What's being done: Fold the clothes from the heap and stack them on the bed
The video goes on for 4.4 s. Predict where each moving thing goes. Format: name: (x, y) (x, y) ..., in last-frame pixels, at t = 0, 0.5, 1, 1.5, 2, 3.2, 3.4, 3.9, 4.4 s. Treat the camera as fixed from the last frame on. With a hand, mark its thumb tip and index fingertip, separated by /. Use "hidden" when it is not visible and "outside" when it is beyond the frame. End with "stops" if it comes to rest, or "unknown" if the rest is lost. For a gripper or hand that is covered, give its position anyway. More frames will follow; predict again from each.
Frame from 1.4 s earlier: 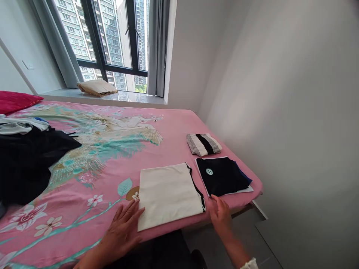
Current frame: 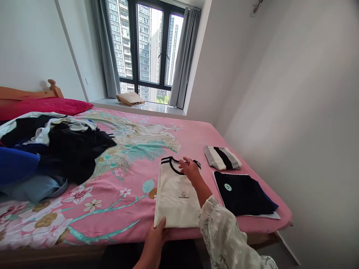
white T-shirt with black trim: (178, 194) (178, 198) (175, 202) stops
left hand: (166, 217)/(167, 214) (161, 217)/(160, 212) (153, 195)/(150, 203) (155, 189)/(151, 194) unknown
right hand: (181, 159)/(182, 158) (201, 212)/(201, 214) (198, 195)/(197, 198) (197, 190)/(199, 196) (195, 190)/(197, 195) (196, 191)/(198, 198) (197, 192)/(200, 200) (199, 194)/(202, 202) (198, 198)/(203, 206)

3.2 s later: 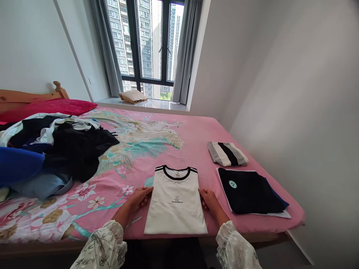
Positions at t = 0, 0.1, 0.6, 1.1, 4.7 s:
left hand: (154, 187)/(149, 194) (154, 189)/(149, 196) (154, 189)/(148, 197) (153, 195)/(145, 202) (167, 239)/(164, 248)
right hand: (198, 189)/(200, 195) (199, 190)/(202, 198) (201, 192)/(204, 200) (200, 196)/(205, 204) (202, 223)/(204, 229)

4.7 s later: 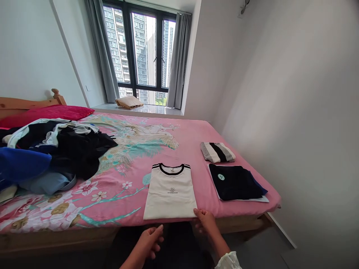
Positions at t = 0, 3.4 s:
white T-shirt with black trim: (171, 191) (238, 177)
left hand: (163, 222)/(161, 232) (226, 189)/(215, 176)
right hand: (193, 209)/(196, 214) (274, 170)/(274, 170)

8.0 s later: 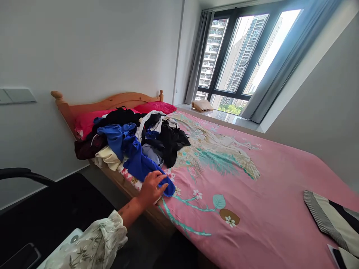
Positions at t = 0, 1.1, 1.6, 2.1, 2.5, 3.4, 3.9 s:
blue shorts with white stripes: (143, 166) hidden (265, 268) outside (262, 263) outside outside

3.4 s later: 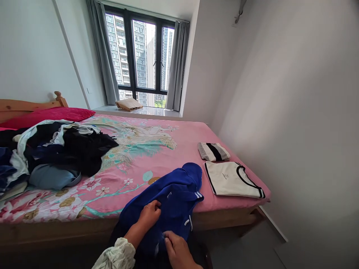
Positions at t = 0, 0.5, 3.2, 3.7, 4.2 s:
blue shorts with white stripes: (168, 205) (167, 208) (157, 231) (140, 229) (144, 240)
left hand: (158, 210)/(161, 205) (158, 216)/(162, 210) (101, 235)/(122, 229) (121, 205)/(141, 198) (126, 202)/(131, 196)
right hand: (167, 236)/(162, 234) (162, 253)/(156, 247) unknown

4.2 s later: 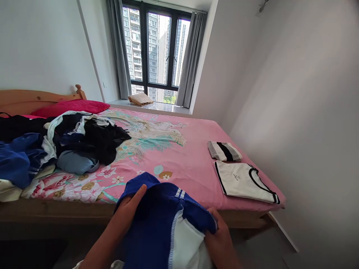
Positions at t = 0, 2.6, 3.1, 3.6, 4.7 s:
blue shorts with white stripes: (160, 228) (182, 206) (168, 153) (170, 195) (174, 168)
left hand: (144, 191)/(147, 186) (127, 155)/(122, 156) (129, 166)/(136, 169) (128, 235)/(136, 231) (112, 103)/(115, 100)
right hand: (199, 225)/(201, 224) (247, 154)/(238, 152) (222, 176)/(215, 170) (213, 225)/(209, 218) (250, 131)/(240, 128)

